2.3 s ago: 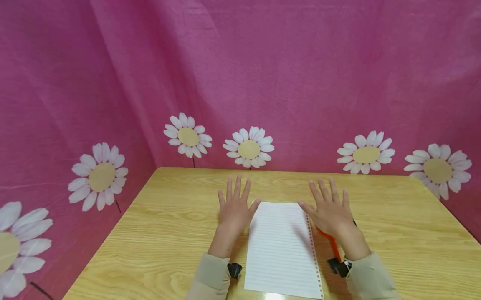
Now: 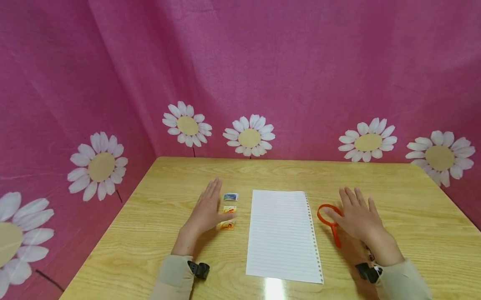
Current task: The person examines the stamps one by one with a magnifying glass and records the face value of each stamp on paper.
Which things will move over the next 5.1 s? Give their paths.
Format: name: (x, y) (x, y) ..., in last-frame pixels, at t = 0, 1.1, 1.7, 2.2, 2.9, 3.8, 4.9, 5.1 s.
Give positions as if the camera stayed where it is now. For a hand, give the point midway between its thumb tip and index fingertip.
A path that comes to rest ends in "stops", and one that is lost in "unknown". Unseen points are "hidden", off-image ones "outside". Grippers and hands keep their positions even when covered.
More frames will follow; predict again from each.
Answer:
red magnifying glass: (331, 218) (331, 218) (331, 218) (331, 218) (331, 217) (328, 214) (326, 206) (324, 204)
left hand: (232, 194) (231, 211) (230, 219) stops
right hand: (331, 197) (333, 213) (334, 228) (334, 234) (335, 235) (339, 229) (340, 223) (338, 221)

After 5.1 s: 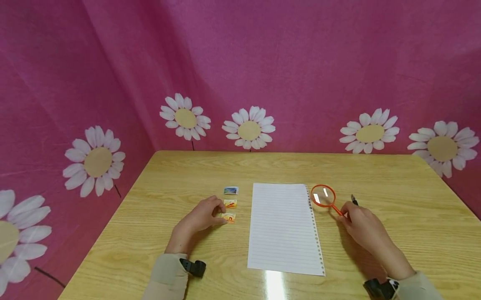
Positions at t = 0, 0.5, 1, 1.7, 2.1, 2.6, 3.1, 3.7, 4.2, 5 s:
red magnifying glass: (326, 198) (323, 198) (318, 199) (309, 201) (306, 203) (301, 205) (295, 206) (287, 208) (280, 210) (272, 213)
right hand: (339, 215) (337, 213) (332, 214) (327, 215) (324, 215) (319, 217) (314, 218) (306, 219) (299, 221) (292, 223)

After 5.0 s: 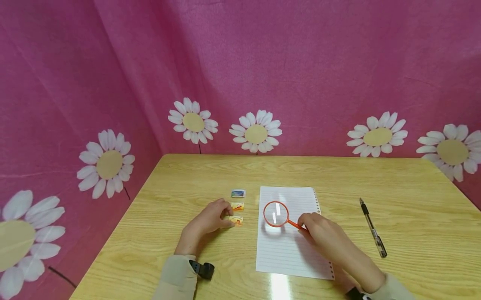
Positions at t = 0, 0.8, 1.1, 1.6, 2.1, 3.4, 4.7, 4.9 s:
red magnifying glass: (280, 216) (272, 217) (268, 218) (260, 219) (254, 221) (243, 222) stops
right hand: (300, 225) (293, 226) (289, 227) (283, 228) (278, 229) (267, 229) stops

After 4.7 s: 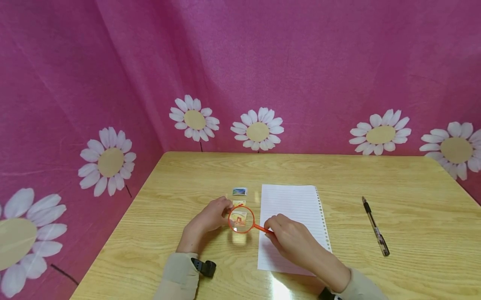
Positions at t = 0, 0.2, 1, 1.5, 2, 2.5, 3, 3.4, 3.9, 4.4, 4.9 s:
red magnifying glass: (245, 221) (245, 221) (251, 220) (257, 218) (268, 216) (277, 216) (290, 215) (299, 214) (314, 212) (326, 211) (337, 209)
right hand: (269, 228) (269, 228) (273, 228) (280, 227) (290, 226) (298, 226) (310, 226) (320, 226) (334, 226) (345, 226) (354, 226)

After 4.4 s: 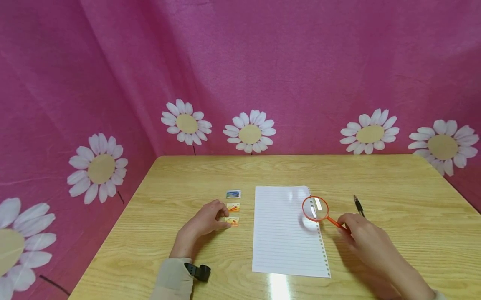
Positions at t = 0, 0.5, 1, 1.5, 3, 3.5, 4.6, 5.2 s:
red magnifying glass: (319, 211) (328, 208) (333, 206) (335, 206) (336, 210) stops
left hand: (232, 219) (232, 219) (232, 219) (232, 218) (232, 218) (232, 218) (240, 220) (246, 229)
right hand: (337, 225) (346, 225) (346, 223) (345, 220) (345, 229) (345, 229) (347, 218) (352, 210)

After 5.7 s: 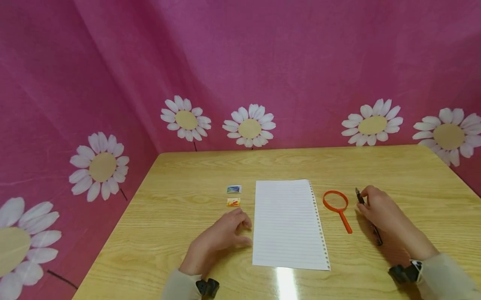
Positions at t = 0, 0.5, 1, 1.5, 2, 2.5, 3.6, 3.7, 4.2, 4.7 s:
black pen: (370, 218) (370, 218) (370, 218) (368, 212) (366, 213) (362, 215) (366, 209) (366, 210) (385, 198) (385, 188)
left hand: (253, 232) (256, 240) (257, 243) stops
right hand: (357, 199) (357, 196) (357, 197) (357, 195) (352, 198) (355, 199) (366, 193) (364, 191) (368, 186) (367, 182)

